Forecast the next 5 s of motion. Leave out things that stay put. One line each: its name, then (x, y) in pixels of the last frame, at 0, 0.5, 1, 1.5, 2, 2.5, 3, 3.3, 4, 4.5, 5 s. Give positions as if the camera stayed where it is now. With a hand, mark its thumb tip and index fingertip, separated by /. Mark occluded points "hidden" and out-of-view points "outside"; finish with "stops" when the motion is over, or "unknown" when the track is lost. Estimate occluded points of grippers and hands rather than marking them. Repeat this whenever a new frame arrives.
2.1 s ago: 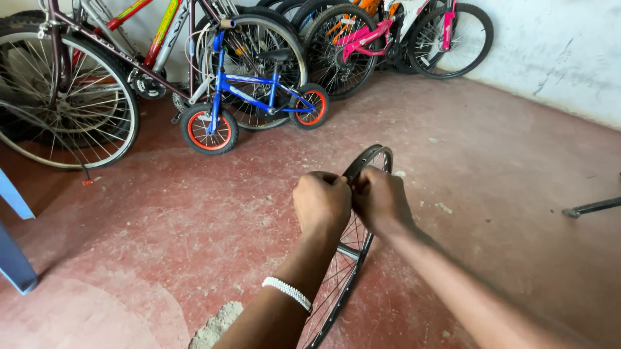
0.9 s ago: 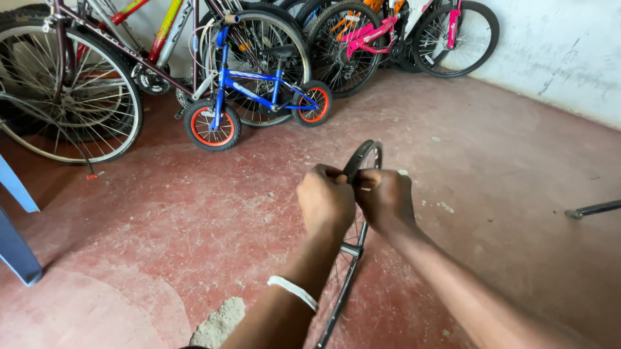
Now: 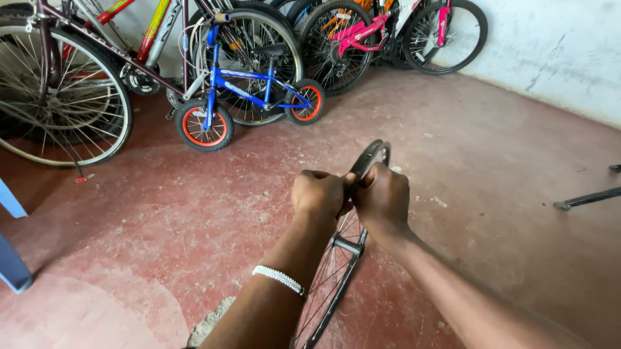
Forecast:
black spoked bicycle wheel without tire: (347, 245) (350, 244) (343, 239) (334, 235) (343, 243) (347, 241) (343, 238) (347, 240) stops
small round metal spoke wrench: hidden hidden (364, 191) (342, 197) (340, 192) (339, 187) (332, 189) (338, 187) (339, 191) hidden hidden
left hand: (338, 181)/(331, 181) (341, 182)/(339, 193) (336, 177)/(326, 186) (332, 173)/(326, 178) (324, 174)/(324, 173) (336, 172)/(323, 180) (326, 170)/(321, 178) (333, 171)/(329, 183) (335, 174)/(331, 179) (353, 175)/(341, 187) (340, 175)/(337, 183)
right hand: (345, 176)/(362, 192) (346, 184)/(365, 185) (347, 197)/(363, 192) (330, 203)/(336, 197) (325, 198)/(327, 187) (341, 194)/(337, 182) (333, 198)/(328, 184) (342, 195)/(340, 184) (336, 206)/(335, 184) (342, 196)/(352, 198) (345, 203)/(344, 191)

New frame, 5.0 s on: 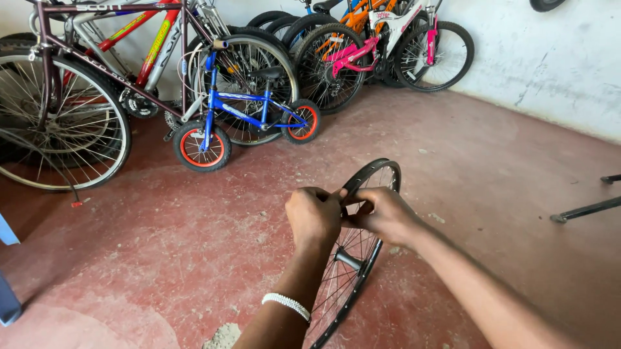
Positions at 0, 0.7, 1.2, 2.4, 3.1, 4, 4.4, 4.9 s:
black spoked bicycle wheel without tire: (349, 260) (353, 260) (352, 261) (358, 290) (357, 274) (348, 276) stops
small round metal spoke wrench: hidden hidden hidden hidden hidden (359, 220) (343, 215) (339, 207)
left hand: (338, 194)/(335, 202) (347, 197)/(334, 201) (343, 203)/(338, 209) (320, 201)/(327, 195) (350, 203)/(355, 202) (339, 199)/(343, 189) stops
right hand: (343, 222)/(342, 209) (335, 209)/(348, 209) (346, 211)/(346, 212) (336, 213)/(335, 210) (366, 192)/(382, 204) (359, 218)/(367, 217) (351, 225)/(351, 213) (341, 210)/(342, 203)

